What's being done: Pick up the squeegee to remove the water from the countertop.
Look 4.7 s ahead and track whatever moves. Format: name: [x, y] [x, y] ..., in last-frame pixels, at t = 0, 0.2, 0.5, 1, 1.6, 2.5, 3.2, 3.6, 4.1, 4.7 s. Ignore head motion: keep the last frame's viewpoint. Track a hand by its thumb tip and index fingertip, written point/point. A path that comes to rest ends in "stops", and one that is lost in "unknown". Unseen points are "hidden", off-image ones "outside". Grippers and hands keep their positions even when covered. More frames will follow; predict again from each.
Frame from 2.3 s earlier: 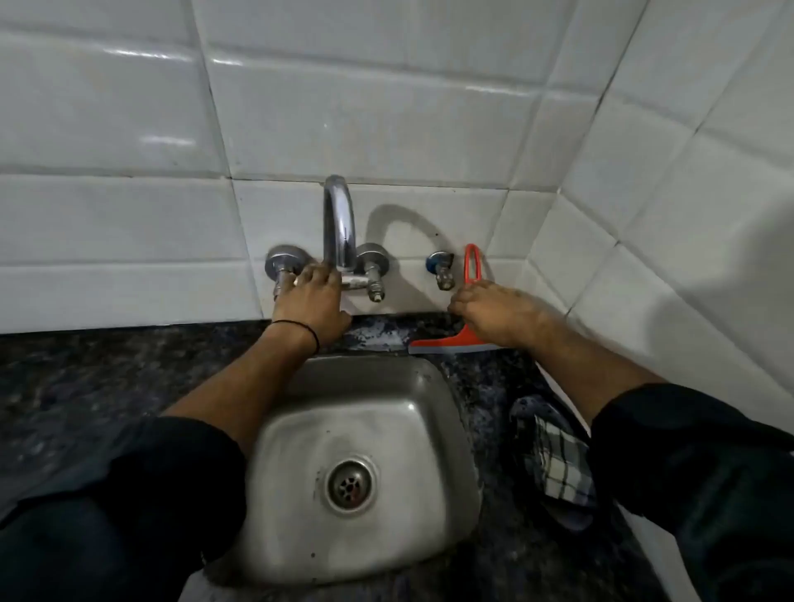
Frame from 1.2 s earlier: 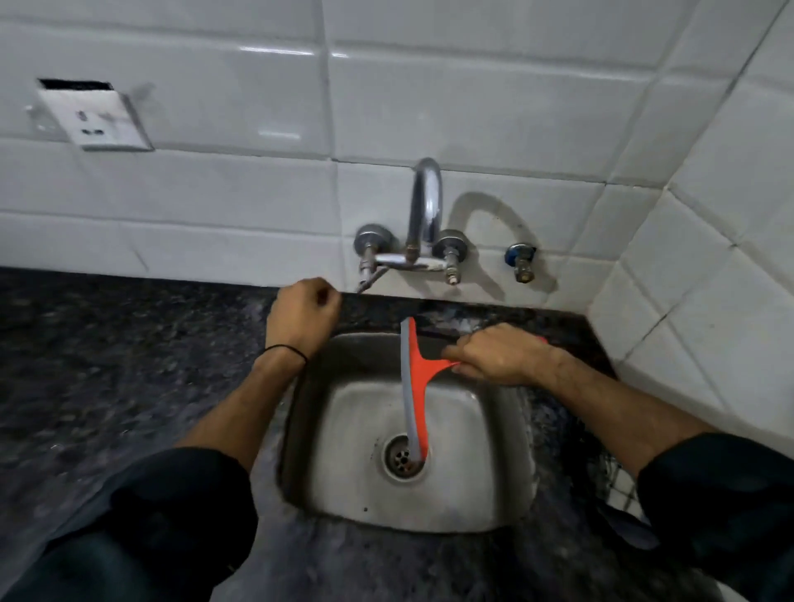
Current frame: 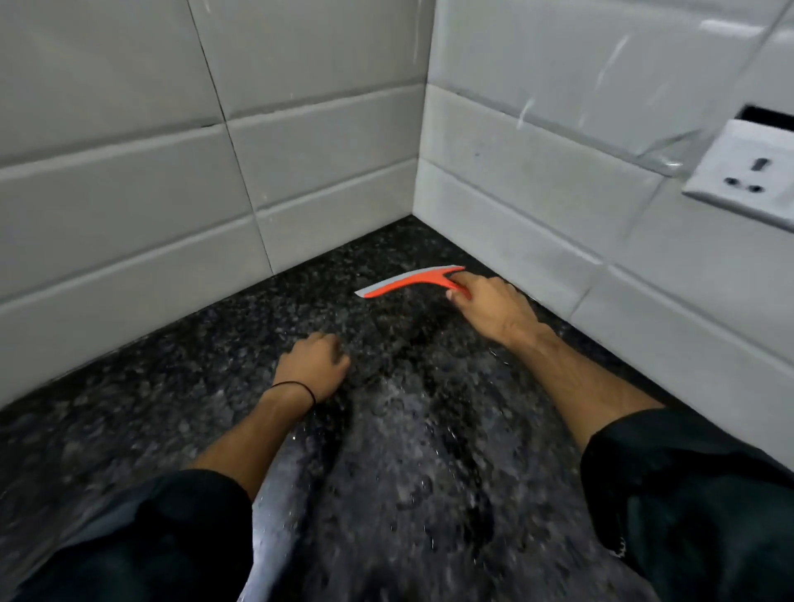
red squeegee with grey blade: [428, 276] [405, 244] [385, 219] [379, 231] [491, 321] [309, 255] [428, 338] [324, 318] [210, 355] [435, 422]
left hand: [349, 355]/[338, 356] [355, 321]/[334, 296] [355, 311]/[327, 282] [355, 315]/[327, 280] [374, 339]/[350, 313] [289, 405]/[244, 345] [287, 389]/[239, 348] [234, 458]/[171, 409] [213, 510]/[117, 463] [296, 505]/[260, 450]
right hand: [449, 293]/[449, 283] [426, 262]/[422, 245] [410, 233]/[391, 218] [401, 231]/[392, 227] [516, 329]/[503, 327] [330, 256]/[323, 252] [453, 337]/[439, 336] [359, 328]/[320, 322] [232, 347]/[223, 335] [494, 424]/[438, 418]

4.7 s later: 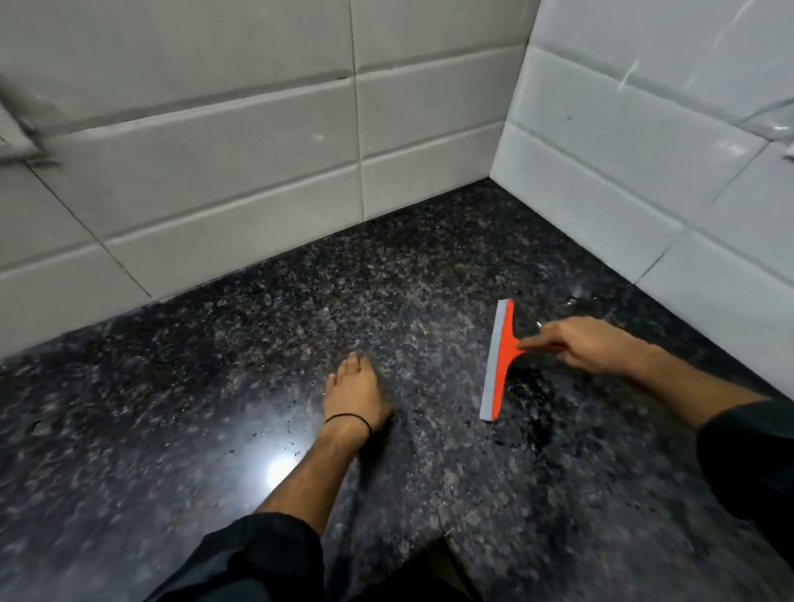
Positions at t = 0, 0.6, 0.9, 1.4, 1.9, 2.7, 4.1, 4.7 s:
red squeegee with grey blade: [510, 349] [376, 392] [412, 386] [583, 387] [469, 247] [566, 343] [487, 213] [672, 351]
left hand: [391, 398]/[362, 354] [333, 444]/[305, 395] [335, 450]/[308, 397] [447, 393]/[425, 353] [446, 390]/[407, 313] [448, 386]/[409, 312] [481, 365]/[467, 289] [493, 358]/[474, 303]
right hand: [564, 355]/[513, 346] [421, 375]/[377, 380] [442, 381]/[413, 382] [648, 398]/[589, 378] [493, 267]/[474, 255] [602, 353]/[579, 339] [506, 210]/[500, 204] [704, 368]/[684, 357]

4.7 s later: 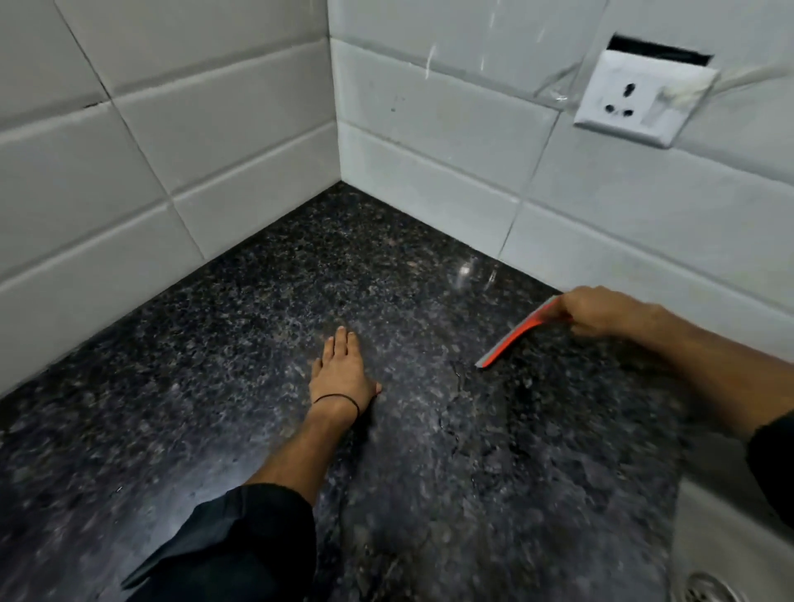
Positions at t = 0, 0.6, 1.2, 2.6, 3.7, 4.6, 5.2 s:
red squeegee with grey blade: [536, 320] [474, 272] [450, 265] [443, 427] [482, 291] [655, 382] [713, 397]
left hand: [380, 381]/[347, 327] [423, 422]/[385, 342] [423, 423]/[391, 338] [388, 546]/[333, 429] [494, 486]/[440, 388] [531, 474]/[469, 387] [584, 511]/[542, 414]
right hand: [563, 330]/[547, 322] [496, 290]/[482, 282] [468, 273]/[464, 267] [488, 409]/[442, 413] [513, 296]/[488, 287] [691, 379]/[672, 372] [757, 411]/[733, 394]

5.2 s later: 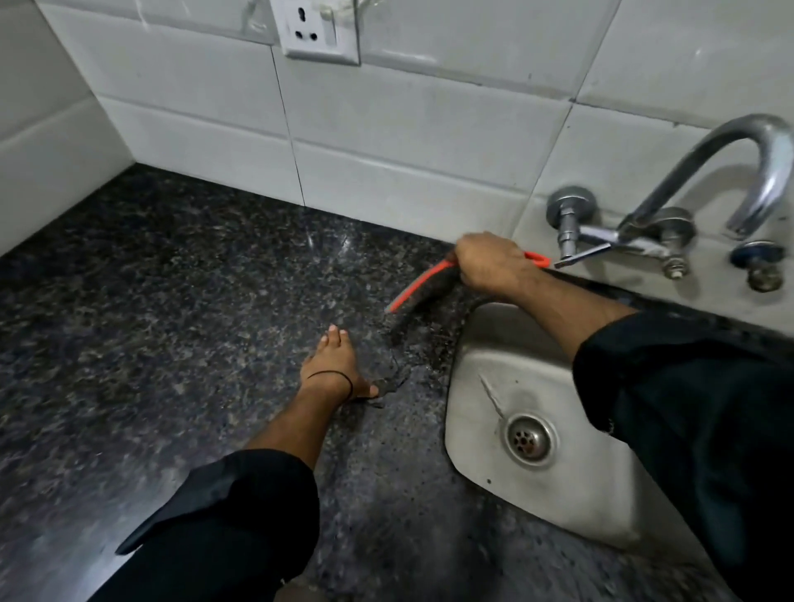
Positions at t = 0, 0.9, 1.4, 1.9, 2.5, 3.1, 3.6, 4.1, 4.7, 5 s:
red squeegee with grey blade: [444, 266] [434, 319] [304, 292] [45, 315] [83, 350] [356, 378] [453, 360] [295, 271] [316, 267] [442, 317]
left hand: [378, 390]/[339, 324] [375, 373]/[339, 324] [233, 420]/[199, 384] [184, 483]/[100, 449] [173, 477]/[87, 448] [267, 451]/[240, 416] [311, 456]/[262, 415] [316, 429]/[257, 377] [325, 429]/[269, 359] [326, 429]/[266, 362]
right hand: [468, 266]/[461, 260] [455, 320]/[450, 316] [332, 289]/[313, 287] [74, 309]/[64, 304] [101, 331]/[107, 336] [386, 367]/[351, 370] [494, 353]/[455, 348] [324, 282]/[312, 280] [339, 265]/[335, 261] [467, 324]/[458, 317]

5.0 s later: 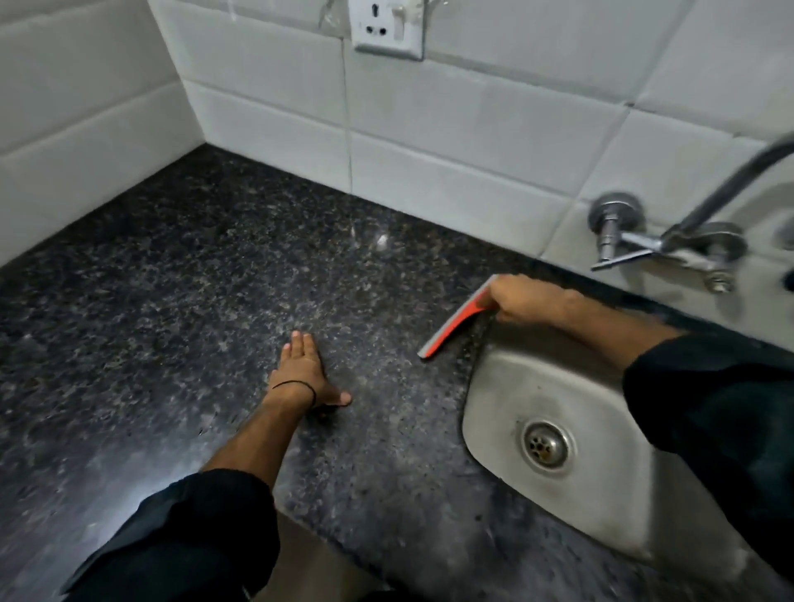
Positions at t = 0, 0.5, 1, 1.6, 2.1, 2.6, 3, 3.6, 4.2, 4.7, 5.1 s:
red squeegee with grey blade: [471, 308] [516, 308] [435, 239] [461, 317] [444, 355] [325, 405] [563, 460] [634, 413] [730, 421] outside outside
left hand: [350, 399]/[302, 331] [406, 401]/[367, 340] [403, 401]/[366, 337] [385, 400]/[366, 346] [287, 424]/[294, 391] [241, 466]/[217, 415] [271, 459]/[256, 424] [446, 430]/[446, 415] [632, 355]/[632, 340] [723, 327]/[757, 274] [705, 314]/[743, 253]
right hand: [496, 317]/[487, 310] [530, 326]/[520, 323] [444, 252]/[446, 242] [480, 338]/[479, 332] [470, 381]/[430, 363] [370, 412]/[326, 407] [605, 456]/[560, 448] [670, 449]/[631, 411] outside/[736, 394] outside outside

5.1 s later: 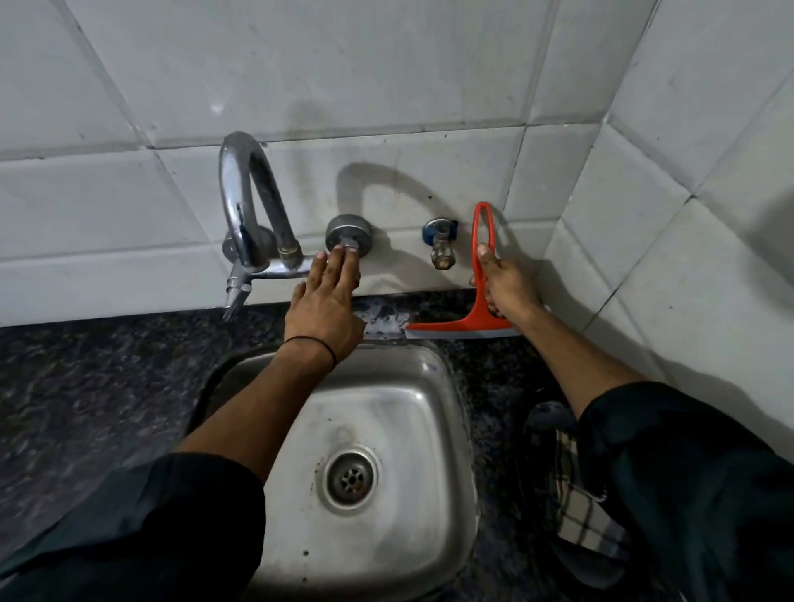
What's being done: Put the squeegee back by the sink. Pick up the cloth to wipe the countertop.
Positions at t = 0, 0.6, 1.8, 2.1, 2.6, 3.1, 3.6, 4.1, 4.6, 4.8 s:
dark checkered cloth: [583, 503] [583, 503] [573, 470] [520, 433] outside outside outside outside outside outside
left hand: [354, 311]/[348, 243] [356, 317]/[350, 247] [489, 496]/[489, 457] [399, 480]/[410, 475] outside outside outside outside outside outside
right hand: [481, 241]/[471, 284] [511, 253]/[504, 298] [565, 475]/[550, 437] [519, 441]/[506, 404] [33, 549]/[2, 505] outside outside outside outside outside

